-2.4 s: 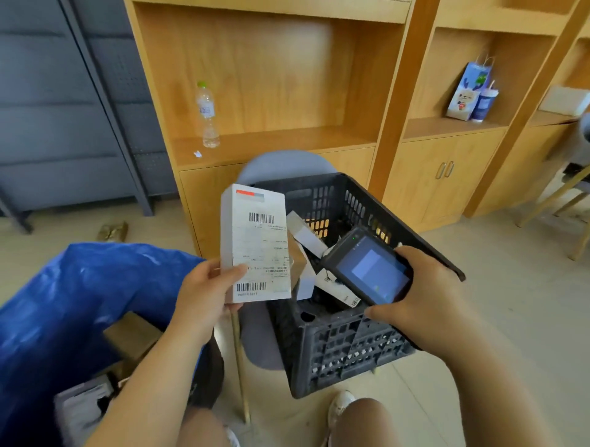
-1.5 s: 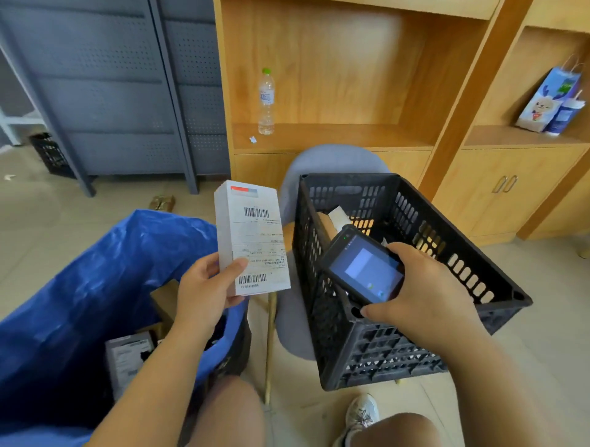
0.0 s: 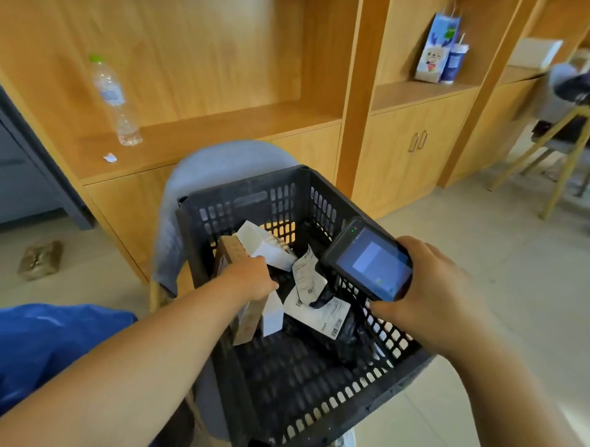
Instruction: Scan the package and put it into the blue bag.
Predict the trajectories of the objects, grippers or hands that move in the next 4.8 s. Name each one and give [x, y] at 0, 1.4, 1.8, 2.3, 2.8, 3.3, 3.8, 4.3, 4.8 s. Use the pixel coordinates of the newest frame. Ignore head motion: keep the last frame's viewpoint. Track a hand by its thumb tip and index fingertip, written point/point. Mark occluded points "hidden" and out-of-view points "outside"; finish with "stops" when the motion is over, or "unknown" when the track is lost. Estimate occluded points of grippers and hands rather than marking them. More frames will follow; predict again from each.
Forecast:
black handheld scanner: [371, 262] [379, 342] [361, 361] [357, 352] [327, 387] [283, 392] outside [218, 380] [381, 277]
flat brown cardboard box: [240, 290] [187, 345] [180, 359] [200, 339] [130, 327] [25, 408] outside outside outside
left hand: [276, 281]/[263, 272] [161, 388]/[178, 326] [186, 381]/[194, 363] [176, 343]/[159, 334] [136, 355]/[94, 322] [62, 403]/[29, 373] outside outside [263, 281]/[258, 275]
right hand: [370, 303]/[389, 244] [372, 418]/[412, 324] [351, 444]/[392, 331] [349, 431]/[390, 313] outside/[352, 330] outside/[314, 355] outside/[131, 396] outside/[248, 326] [377, 330]/[399, 263]

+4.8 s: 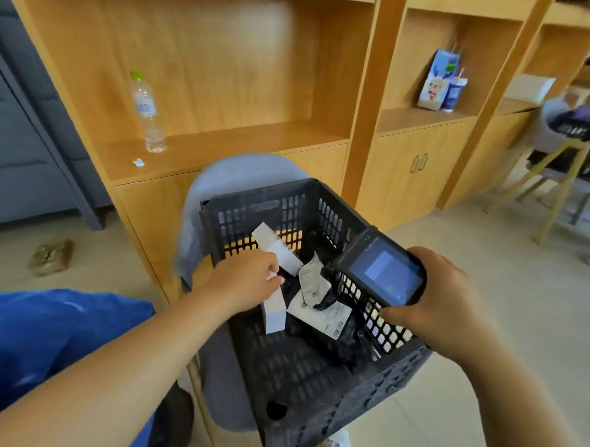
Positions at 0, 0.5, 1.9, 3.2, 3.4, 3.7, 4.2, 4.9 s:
black handheld scanner: [384, 269] [380, 223] [376, 325] [345, 377] [318, 371] [213, 383] [202, 369] [379, 271]
white box with handwritten label: [277, 249] [284, 249] [260, 355] [183, 319] [153, 341] outside hidden hidden
left hand: [281, 273]/[276, 269] [288, 237]/[268, 232] [203, 376]/[227, 343] [160, 357]/[127, 334] [122, 379]/[95, 355] outside outside [291, 265]/[280, 269]
right hand: [380, 312]/[400, 258] [379, 252]/[394, 210] [369, 386]/[406, 306] [345, 446]/[365, 348] [317, 443]/[342, 348] outside/[239, 348] [203, 437]/[225, 341] [382, 306]/[397, 261]

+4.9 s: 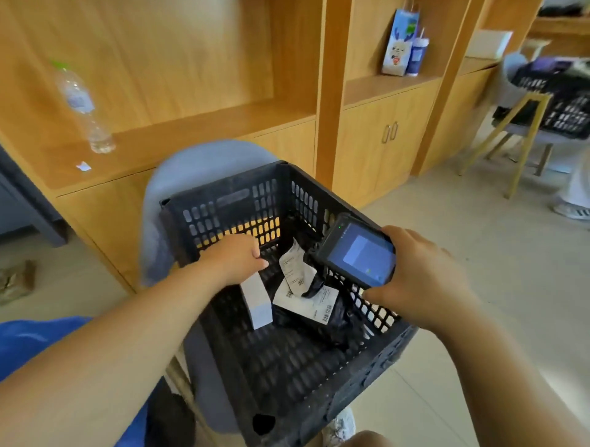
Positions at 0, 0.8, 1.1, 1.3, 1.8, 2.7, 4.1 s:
black handheld scanner: [359, 253] [361, 235] [385, 238] [389, 252] [321, 342] [165, 422] [409, 241]
white box with barcode label: [255, 297] [262, 271] [262, 229] [236, 221] [140, 300] outside hidden
left hand: [267, 258]/[255, 265] [264, 265]/[252, 263] [246, 231]/[237, 236] [201, 236]/[200, 242] [114, 372]/[91, 339] outside [321, 280]/[307, 273]
right hand: [365, 291]/[376, 240] [371, 260]/[380, 226] [389, 273]/[406, 226] [383, 298]/[415, 237] [321, 415]/[345, 298] outside/[196, 378] [412, 277]/[428, 232]

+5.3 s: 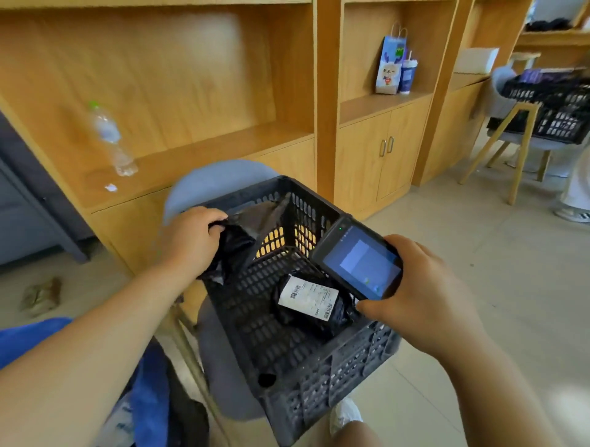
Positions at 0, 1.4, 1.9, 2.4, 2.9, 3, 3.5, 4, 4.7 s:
black handheld scanner: [360, 260] [310, 311] [278, 304] [285, 292] [242, 310] [209, 322] [122, 372] [306, 271] [360, 233]
black mailer bag with long label: [242, 238] [214, 322] [173, 284] [166, 278] [55, 310] [11, 350] outside hidden hidden
left hand: [215, 221]/[224, 215] [199, 335]/[153, 309] [170, 291]/[142, 268] [161, 290]/[136, 268] [44, 318]/outside outside outside [184, 308]/[177, 308] [300, 290]/[289, 275]
right hand: [359, 303]/[377, 236] [313, 367]/[329, 286] [291, 360]/[295, 265] [299, 358]/[306, 258] [250, 375]/[256, 262] [219, 387]/[223, 279] [139, 438]/[138, 335] [312, 324]/[323, 255] [374, 261]/[378, 227]

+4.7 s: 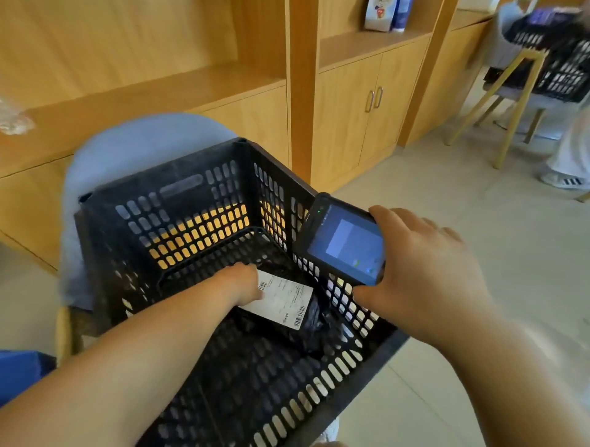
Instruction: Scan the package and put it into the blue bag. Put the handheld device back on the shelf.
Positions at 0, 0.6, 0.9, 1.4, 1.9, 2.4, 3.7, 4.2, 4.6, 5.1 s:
black handheld scanner: [344, 241] [338, 241] [352, 246] [388, 316] outside outside outside outside [436, 319] [353, 179]
small black mailer bag with label: [281, 302] [280, 301] [278, 289] [226, 270] outside outside outside hidden hidden hidden
left hand: [265, 292]/[251, 270] [263, 303]/[249, 288] [263, 278]/[248, 265] [183, 260]/[175, 258] outside outside outside outside [164, 403]/[166, 403] [188, 245]/[188, 256]
right hand: [365, 287]/[372, 231] [361, 281]/[363, 231] [370, 289]/[377, 229] [395, 405]/[432, 284] outside outside outside outside/[352, 445] [451, 402]/[473, 319] [371, 227]/[380, 162]

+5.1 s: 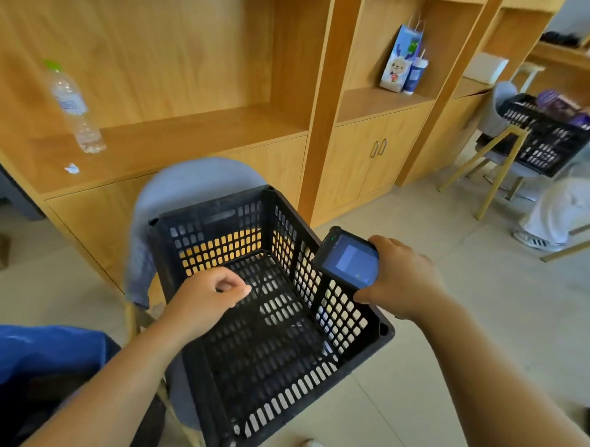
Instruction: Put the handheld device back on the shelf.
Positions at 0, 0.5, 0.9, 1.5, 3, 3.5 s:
black handheld scanner: [349, 259] [421, 199] [512, 148] [532, 51] outside outside
left hand: [248, 284]/[246, 290] [265, 227]/[259, 237] [363, 176]/[355, 185] [413, 86]/[407, 87] outside outside
right hand: [356, 291]/[367, 251] [429, 234]/[442, 193] [528, 174]/[528, 140] [545, 68]/[540, 26] outside outside

